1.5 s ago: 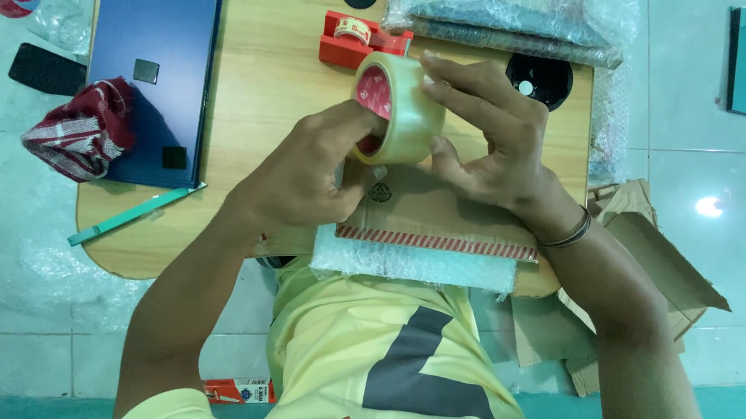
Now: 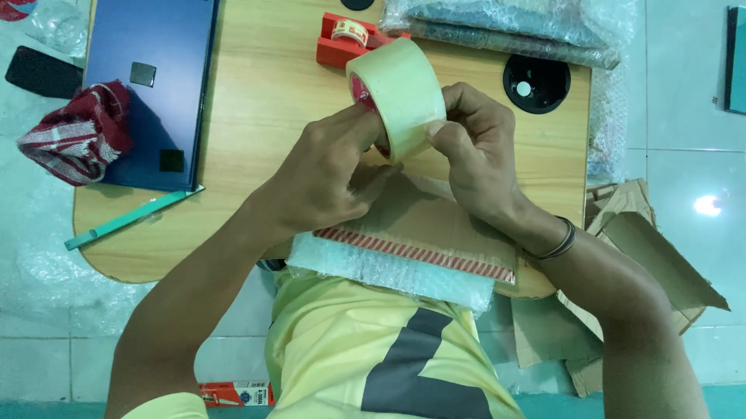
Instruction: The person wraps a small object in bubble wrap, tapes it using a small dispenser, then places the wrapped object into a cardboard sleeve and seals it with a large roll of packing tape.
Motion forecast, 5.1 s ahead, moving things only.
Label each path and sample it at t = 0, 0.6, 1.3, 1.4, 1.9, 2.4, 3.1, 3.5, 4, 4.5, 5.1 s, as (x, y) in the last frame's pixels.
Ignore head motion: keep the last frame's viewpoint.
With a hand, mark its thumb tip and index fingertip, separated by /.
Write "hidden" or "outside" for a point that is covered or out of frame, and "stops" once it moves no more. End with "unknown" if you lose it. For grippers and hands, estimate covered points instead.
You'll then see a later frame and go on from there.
large roll of clear packing tape: (396, 99) (400, 100) (402, 102) (403, 103) (406, 102) (409, 106) (400, 101) (400, 108) (402, 113) (403, 118) (402, 120)
left hand: (389, 172)/(399, 130) (389, 166)/(393, 147) (390, 170)/(391, 151) (389, 170)/(391, 151) (387, 170)/(392, 153) (392, 174)/(396, 154) (392, 177)/(386, 149) (394, 181)/(389, 157) (394, 182)/(388, 156) (393, 187)/(393, 159) (391, 185)/(396, 153)
right hand: (437, 131)/(426, 126) (429, 134)/(409, 121) (434, 133)/(413, 130) (432, 132)/(412, 130) (437, 139)/(419, 137) (442, 136)/(428, 139) (447, 122)/(469, 61) (445, 111)/(452, 107) (452, 95)/(458, 95) (436, 128)/(443, 98) (442, 107)/(448, 102)

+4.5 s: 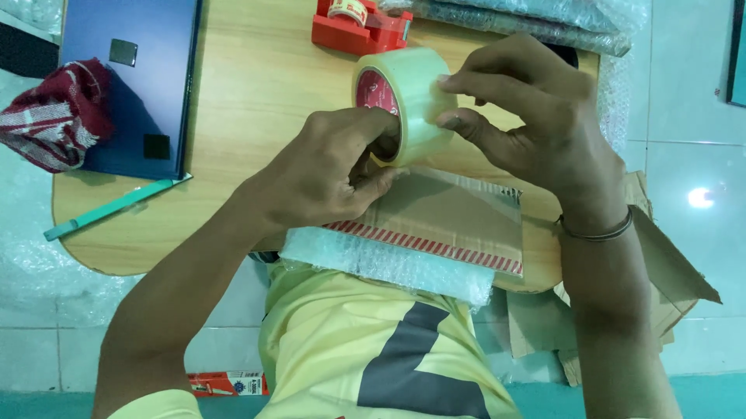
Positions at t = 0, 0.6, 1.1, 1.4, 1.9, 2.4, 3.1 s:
right hand: (438, 116)/(448, 84) (446, 93)/(453, 88) (447, 111)/(447, 101) (442, 95)/(453, 92) (451, 95)/(457, 93) (460, 104)/(465, 103) (442, 121)/(449, 104)

